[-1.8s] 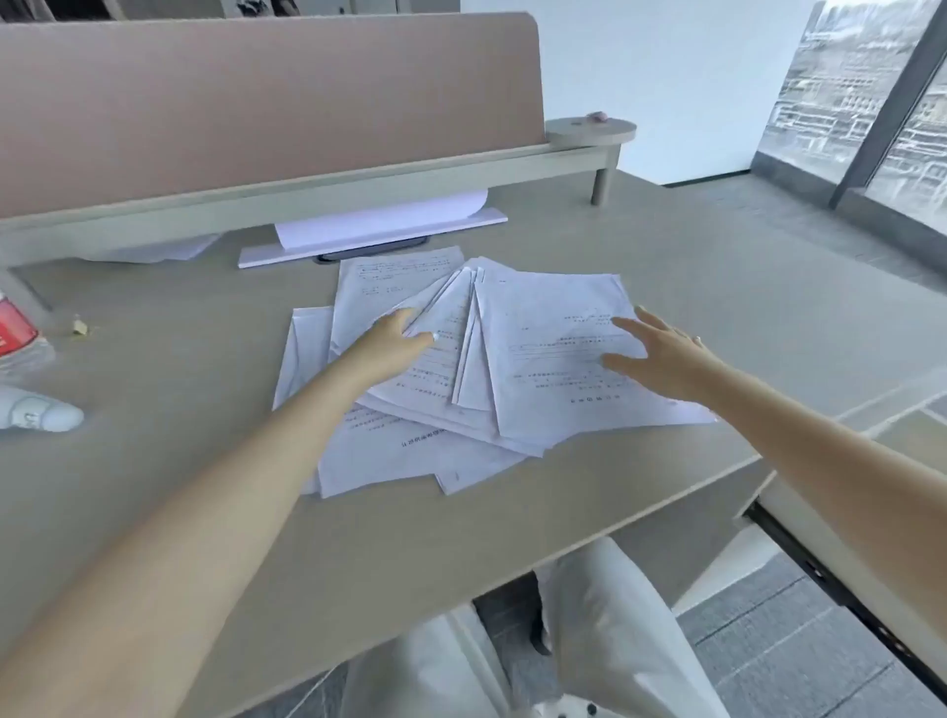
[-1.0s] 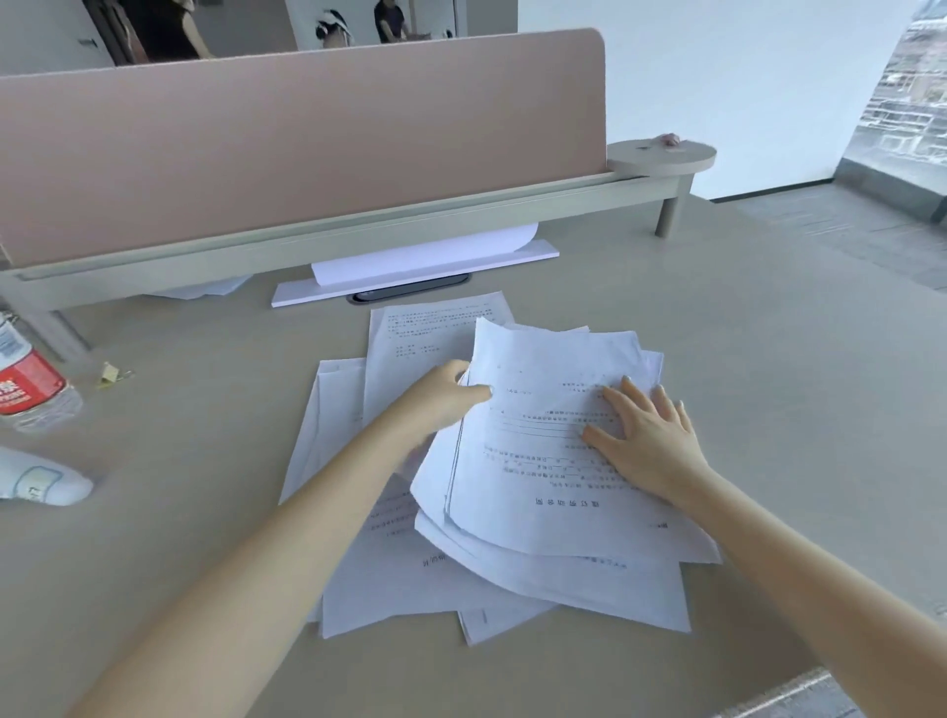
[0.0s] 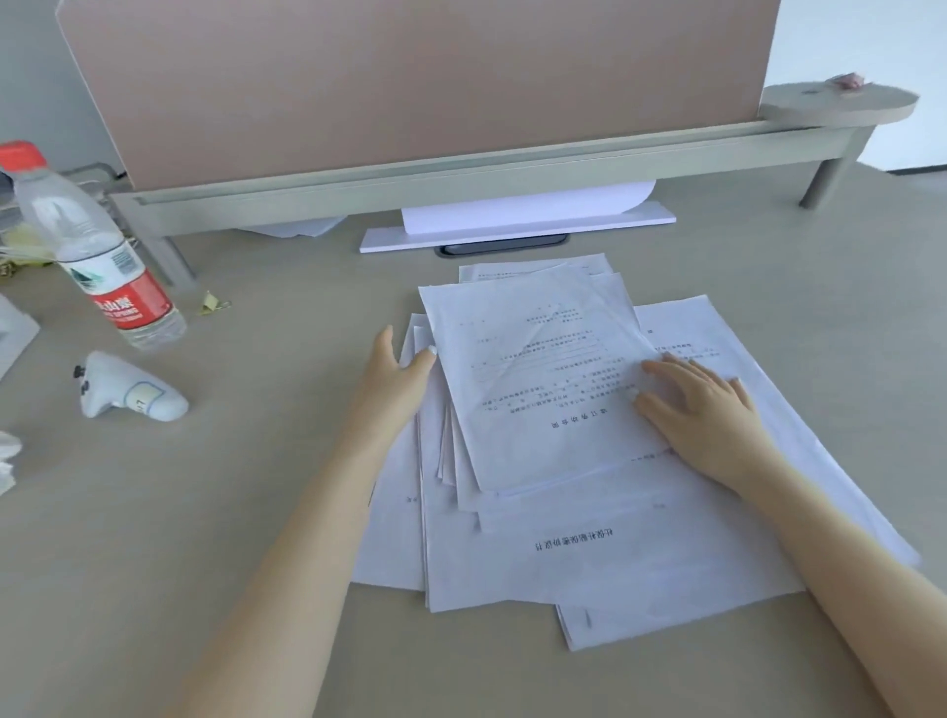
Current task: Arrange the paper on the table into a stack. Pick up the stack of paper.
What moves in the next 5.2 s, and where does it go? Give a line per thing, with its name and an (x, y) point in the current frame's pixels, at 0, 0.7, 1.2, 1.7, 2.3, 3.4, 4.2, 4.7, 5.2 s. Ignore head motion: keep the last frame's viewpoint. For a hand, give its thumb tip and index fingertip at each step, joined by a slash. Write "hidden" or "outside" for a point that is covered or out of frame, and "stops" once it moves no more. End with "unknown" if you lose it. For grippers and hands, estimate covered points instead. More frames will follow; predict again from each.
stack of printed white paper: (570, 452) (553, 459) (620, 484) (586, 480) (581, 399) (587, 145) (589, 240) (585, 256) (598, 278)
left hand: (430, 343)/(390, 319) (450, 369)/(452, 339) (516, 405)/(495, 389) (496, 370)/(509, 364) (510, 341)/(515, 308) (448, 68)/(450, 82) (446, 87)/(460, 72) (441, 142)/(467, 152) (475, 221)/(507, 234)
right hand: (637, 389)/(638, 358) (622, 373)/(629, 336) (682, 406)/(708, 364) (644, 419)/(666, 380) (681, 384)/(754, 321) (726, 32)/(705, 29) (704, 176)/(676, 188) (670, 207)/(642, 212) (673, 286)/(646, 284)

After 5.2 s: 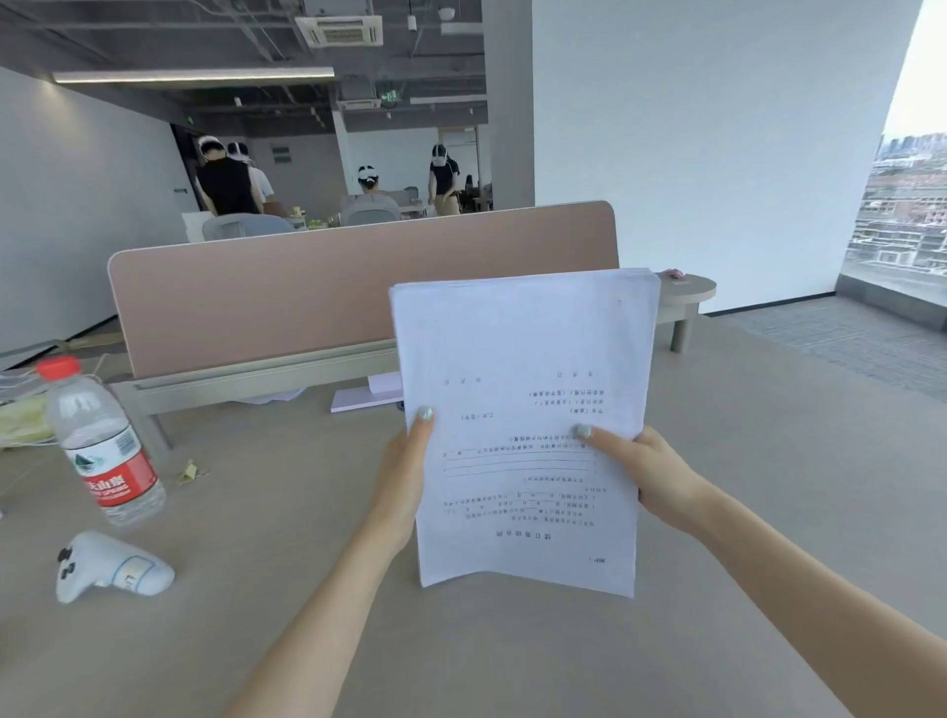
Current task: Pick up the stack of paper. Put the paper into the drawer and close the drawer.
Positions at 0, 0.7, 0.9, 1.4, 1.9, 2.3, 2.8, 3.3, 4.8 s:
stack of printed white paper: (525, 429) (729, 577) (887, 677) outside outside outside outside outside outside
left hand: (440, 400)/(462, 405) (593, 392)/(615, 398) (716, 437)/(740, 448) outside outside outside outside outside outside
right hand: (573, 431)/(558, 429) (849, 615)/(795, 577) outside unknown

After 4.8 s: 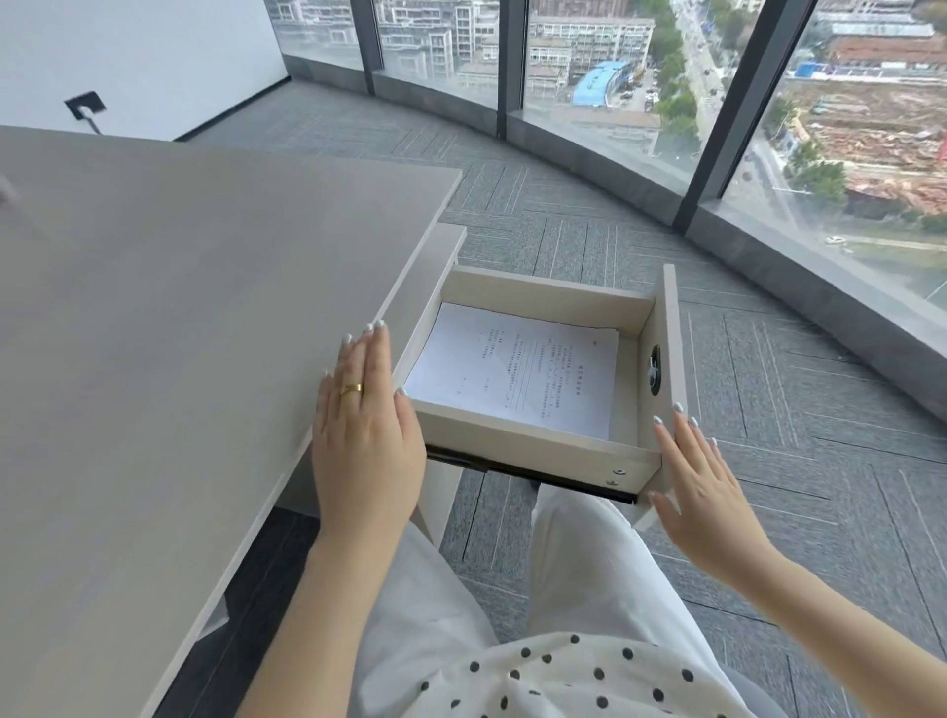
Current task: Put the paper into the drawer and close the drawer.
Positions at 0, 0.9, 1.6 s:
beige cabinet drawer: (540, 392) (442, 345) (426, 327)
left hand: (390, 393)/(374, 333) (313, 436)/(337, 397) (311, 441)/(341, 406)
right hand: (652, 488)/(655, 414) (424, 471)/(411, 383) (397, 426)/(394, 349)

